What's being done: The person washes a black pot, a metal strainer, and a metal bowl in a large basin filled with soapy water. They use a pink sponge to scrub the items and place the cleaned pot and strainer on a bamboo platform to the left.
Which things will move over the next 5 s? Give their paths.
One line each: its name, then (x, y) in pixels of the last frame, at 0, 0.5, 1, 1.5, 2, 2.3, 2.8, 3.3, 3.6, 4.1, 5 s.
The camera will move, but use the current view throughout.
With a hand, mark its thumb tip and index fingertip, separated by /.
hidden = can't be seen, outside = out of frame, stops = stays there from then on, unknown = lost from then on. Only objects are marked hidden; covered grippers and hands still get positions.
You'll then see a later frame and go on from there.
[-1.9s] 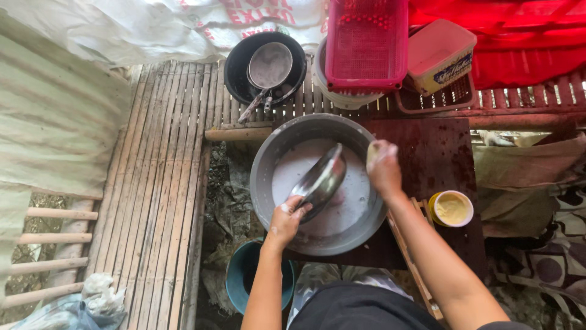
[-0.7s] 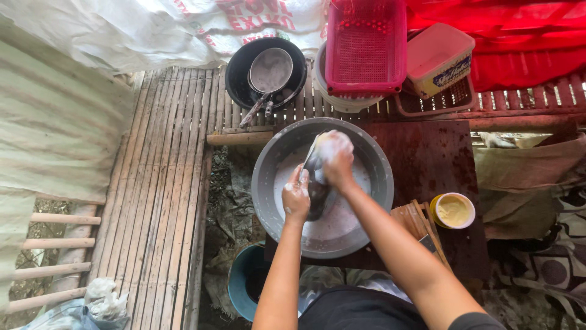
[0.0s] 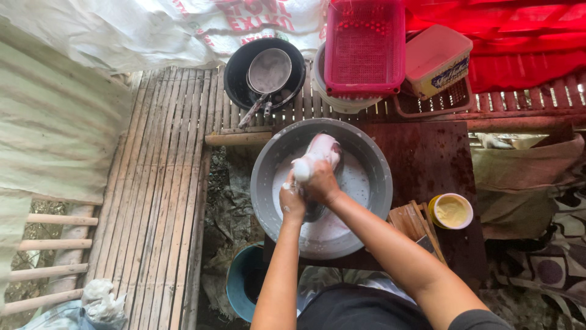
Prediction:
stainless steel bowl: (319, 174) (324, 189) (322, 188) (324, 192) (316, 194) (309, 188) (314, 185) (325, 186) stops
soapy yellow sponge: (304, 169) (323, 148) (334, 144) (330, 150) (344, 161) (354, 187) (308, 184) (307, 180) (334, 140) (344, 147) (311, 169)
left hand: (301, 176)/(301, 168) (304, 189)/(307, 184) (297, 185)/(298, 178) (295, 189)/(295, 188) (287, 177)/(287, 181) (276, 182)/(273, 175) (287, 171)/(288, 173) (296, 179)/(296, 174) (302, 183)/(302, 184) (300, 182)/(299, 178) (293, 182)/(290, 180)
right hand: (301, 176)/(298, 163) (321, 153)/(315, 141) (326, 152)/(322, 142) (323, 156)/(319, 150) (342, 163)/(338, 156) (350, 196)/(348, 187) (306, 194)/(311, 174) (310, 183)/(308, 164) (328, 141)/(326, 138) (338, 152)/(334, 146) (306, 187)/(301, 167)

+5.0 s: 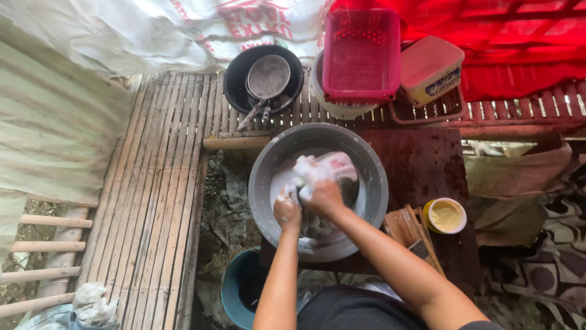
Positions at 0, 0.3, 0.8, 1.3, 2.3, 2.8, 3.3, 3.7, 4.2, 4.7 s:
stainless steel bowl: (328, 190) (326, 196) (320, 197) (329, 183) (309, 192) (301, 195) (307, 193) (308, 193) (315, 190) (308, 184)
soapy yellow sponge: (309, 172) (337, 151) (325, 165) (322, 166) (340, 177) (353, 195) (305, 184) (339, 176) (336, 149) (318, 189)
left hand: (292, 186)/(289, 183) (286, 189)/(290, 187) (292, 175)/(291, 180) (305, 185)/(302, 184) (280, 198)/(282, 196) (268, 194)/(264, 199) (287, 189)/(283, 194) (286, 188)/(282, 194) (285, 188)/(291, 192) (293, 183)/(293, 179)
right hand: (305, 190)/(300, 171) (336, 156)/(333, 151) (318, 173)/(320, 160) (315, 179)/(312, 168) (338, 181)/(343, 168) (346, 206)/(344, 201) (303, 201)/(299, 188) (331, 180)/(335, 173) (331, 154)/(327, 146) (308, 205)/(312, 185)

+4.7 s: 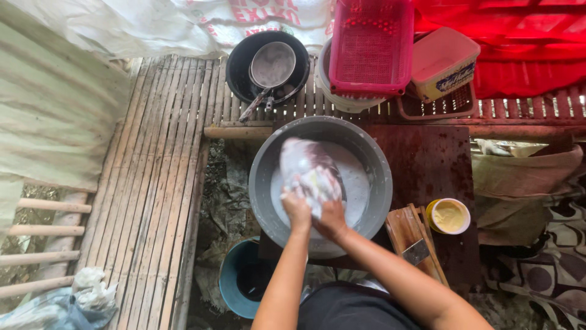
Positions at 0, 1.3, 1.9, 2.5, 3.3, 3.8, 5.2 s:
stainless steel bowl: (311, 180) (309, 180) (329, 172) (321, 166) (331, 172) (319, 184) (319, 160)
soapy yellow sponge: (321, 185) (336, 197) (307, 183) (307, 167) (306, 152) (309, 152) (345, 175)
left hand: (297, 178)/(296, 174) (288, 183)/(282, 191) (300, 182)/(298, 188) (294, 173)/(290, 184) (297, 176)/(292, 173) (298, 182)/(296, 176) (288, 172)/(278, 181)
right hand: (310, 201)/(316, 181) (330, 203)/(339, 196) (304, 193)/(306, 187) (296, 177)/(298, 165) (301, 163)/(304, 146) (302, 154)/(302, 149) (332, 179)/(338, 174)

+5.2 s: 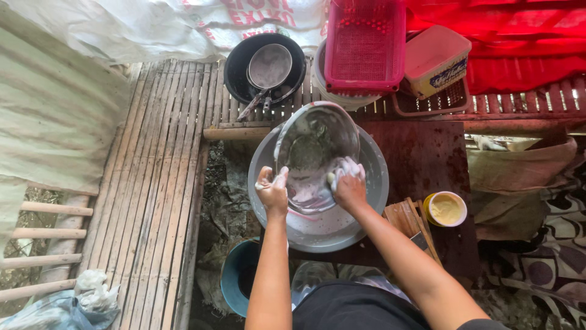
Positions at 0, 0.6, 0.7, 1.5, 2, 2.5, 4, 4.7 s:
stainless steel bowl: (316, 158) (315, 162) (320, 166) (318, 158) (312, 164) (317, 163) (321, 156) (328, 175)
soapy yellow sponge: (342, 172) (317, 197) (317, 197) (305, 198) (299, 210) (311, 203) (320, 184) (298, 177)
left hand: (285, 170)/(276, 179) (299, 173)/(290, 164) (302, 182)/(294, 178) (288, 181)/(274, 165) (280, 172)/(268, 157) (295, 189)/(278, 172) (287, 174)/(282, 164) (295, 184)/(292, 176)
right hand: (330, 176)/(335, 171) (311, 213)/(305, 198) (307, 209)/(303, 196) (307, 220)/(300, 207) (305, 224)/(296, 200) (306, 216)/(301, 205) (313, 190)/(313, 184) (298, 189)/(292, 177)

